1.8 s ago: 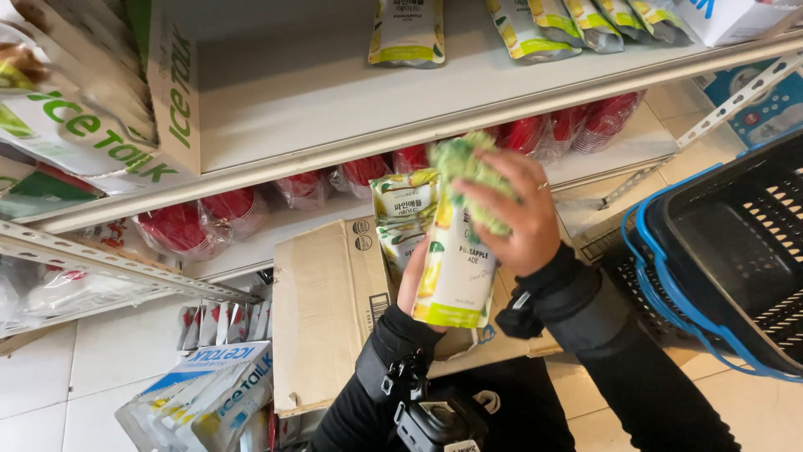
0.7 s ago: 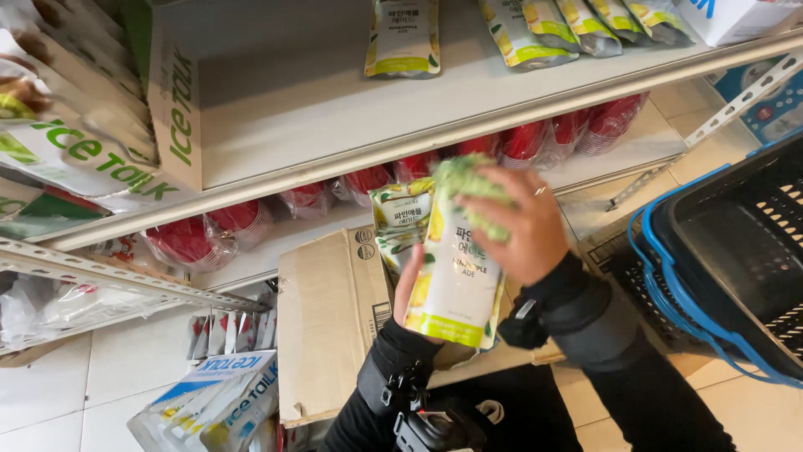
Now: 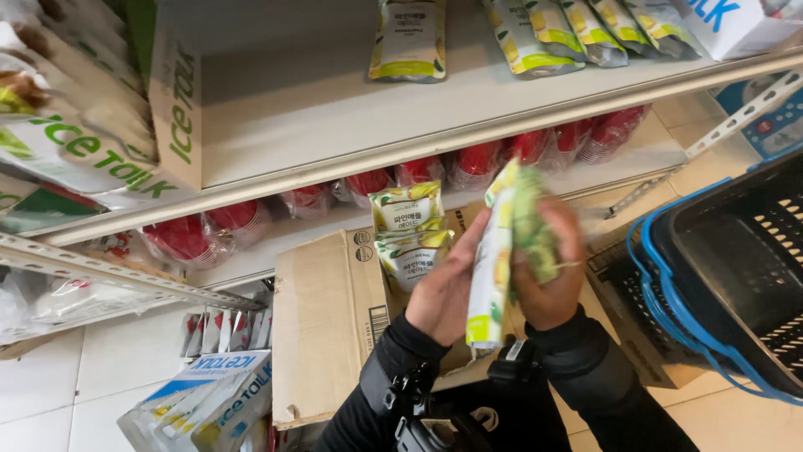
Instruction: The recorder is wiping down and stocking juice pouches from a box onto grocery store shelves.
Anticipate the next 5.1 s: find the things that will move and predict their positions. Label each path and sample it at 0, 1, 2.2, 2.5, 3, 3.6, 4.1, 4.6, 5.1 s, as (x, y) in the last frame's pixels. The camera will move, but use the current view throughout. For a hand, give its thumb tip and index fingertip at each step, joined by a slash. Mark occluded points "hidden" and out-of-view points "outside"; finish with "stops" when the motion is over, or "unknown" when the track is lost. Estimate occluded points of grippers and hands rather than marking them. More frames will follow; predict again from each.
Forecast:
green knitted cloth: (534, 229) (470, 199) (504, 299) (485, 307) stops
pineapple ade pouch: (494, 255) (435, 268) (417, 229) (421, 233) (389, 192) (430, 230) (427, 257) (421, 272) (417, 274)
left hand: (466, 256)/(485, 216) (410, 261)/(435, 243) (374, 222)/(438, 195) (423, 246)/(403, 184) (396, 262)/(288, 199) (403, 276)/(389, 250) (409, 280)/(398, 272) (405, 281)/(398, 254) (380, 254)/(369, 221)
right hand: (514, 256)/(541, 214) (450, 244)/(434, 197) (490, 278)/(490, 265) (473, 264)/(459, 229) (430, 286)/(426, 216) (436, 269)/(436, 247) (437, 281)/(439, 248) (439, 271)/(444, 252) (500, 139)/(498, 119)

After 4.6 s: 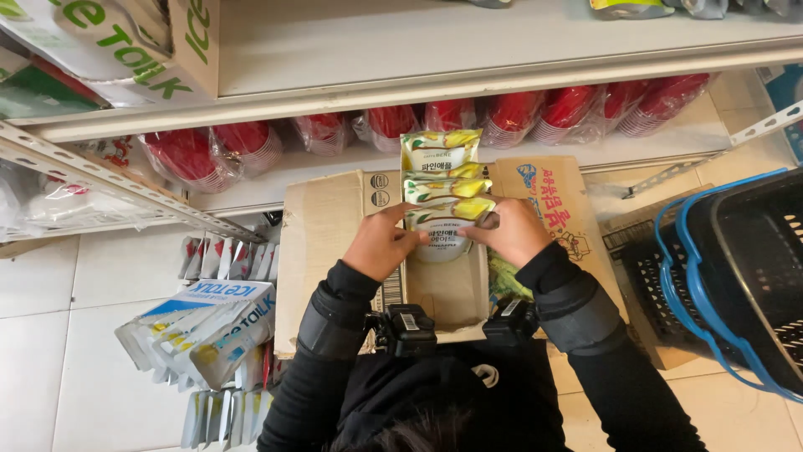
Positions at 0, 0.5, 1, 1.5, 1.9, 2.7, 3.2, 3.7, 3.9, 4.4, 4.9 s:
green knitted cloth: (506, 276) (506, 276) (506, 276) (506, 276) (506, 276) (514, 269) (457, 233) (449, 234) (535, 141) (509, 150) (434, 236)
pineapple ade pouch: (445, 229) (413, 218) stops
pineapple ade pouch: (489, 3) (489, 3) outside outside (435, 66) (451, 163) (493, 188) (490, 198) (491, 210) (483, 219) (476, 170)
left hand: (425, 235)/(421, 206) (411, 200)/(405, 162) (424, 87)/(424, 65) (423, 77)/(432, 55) (394, 80)/(447, 55) (397, 169)/(441, 148) (444, 193)/(481, 184) (441, 201)/(475, 191) (452, 200)/(491, 200) (450, 199)/(488, 192) (420, 172)/(471, 163)
right hand: (461, 232)/(468, 213) (569, 92)/(572, 67) outside (470, 5)/outside (470, 122)/(471, 101) (509, 270)/(503, 231) (479, 255)/(451, 229) (462, 263)/(442, 231) (512, 182)/(516, 138) (496, 201)/(483, 160) (445, 266)/(419, 241)

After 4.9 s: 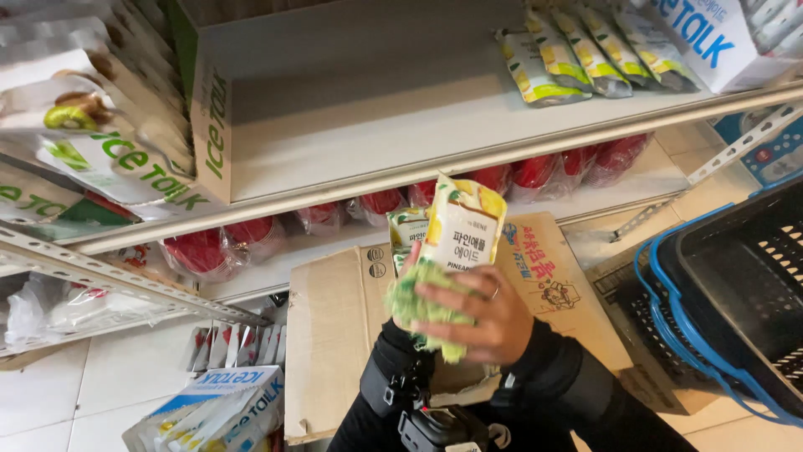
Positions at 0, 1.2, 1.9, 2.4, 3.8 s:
green knitted cloth: (433, 308) (458, 258) (538, 272) (460, 219) (517, 294)
pineapple ade pouch: (459, 249) (468, 285) (506, 305) (451, 291) (400, 304)
left hand: (413, 250)/(456, 236) (420, 274)/(461, 255) (479, 285)/(478, 231) (416, 260)/(452, 236) (370, 266)/(432, 233)
right hand: (447, 336)/(419, 317) (466, 297)/(440, 274) (515, 303)/(542, 274) (458, 274)/(446, 226) (500, 266)/(496, 257)

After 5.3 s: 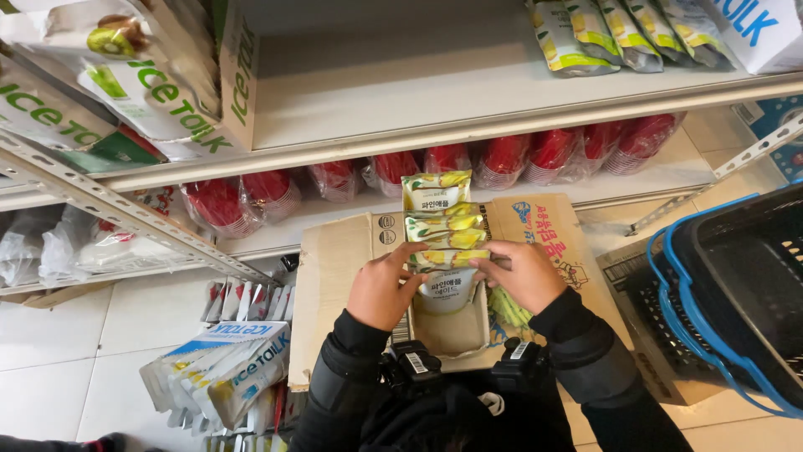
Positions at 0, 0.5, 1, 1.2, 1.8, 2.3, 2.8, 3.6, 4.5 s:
green knitted cloth: (508, 305) (508, 305) (508, 305) (508, 305) (508, 305) (500, 294) (461, 260) (473, 201) (485, 157)
pineapple ade pouch: (445, 279) (472, 289) (472, 289) (472, 289) (472, 289) hidden hidden hidden hidden
pineapple ade pouch: (565, 36) (565, 36) (549, 45) (556, 29) (486, 174) (467, 206) (493, 208) (473, 223) (464, 234)
left hand: (425, 277)/(425, 245) (437, 238)/(437, 218) (521, 222)/(527, 189) (505, 199)/(505, 168) (432, 167)/(494, 150) (407, 204)/(453, 170) (433, 215)/(477, 197) (435, 207)/(476, 203) (415, 219)/(458, 202)
right hand: (475, 264)/(470, 255) (542, 136)/(544, 110) (554, 79)/(554, 84) (556, 71)/(560, 74) (510, 241)/(512, 222) (503, 297)/(497, 267) (511, 305)/(458, 272) (484, 244)/(472, 201) (474, 215)/(462, 172)

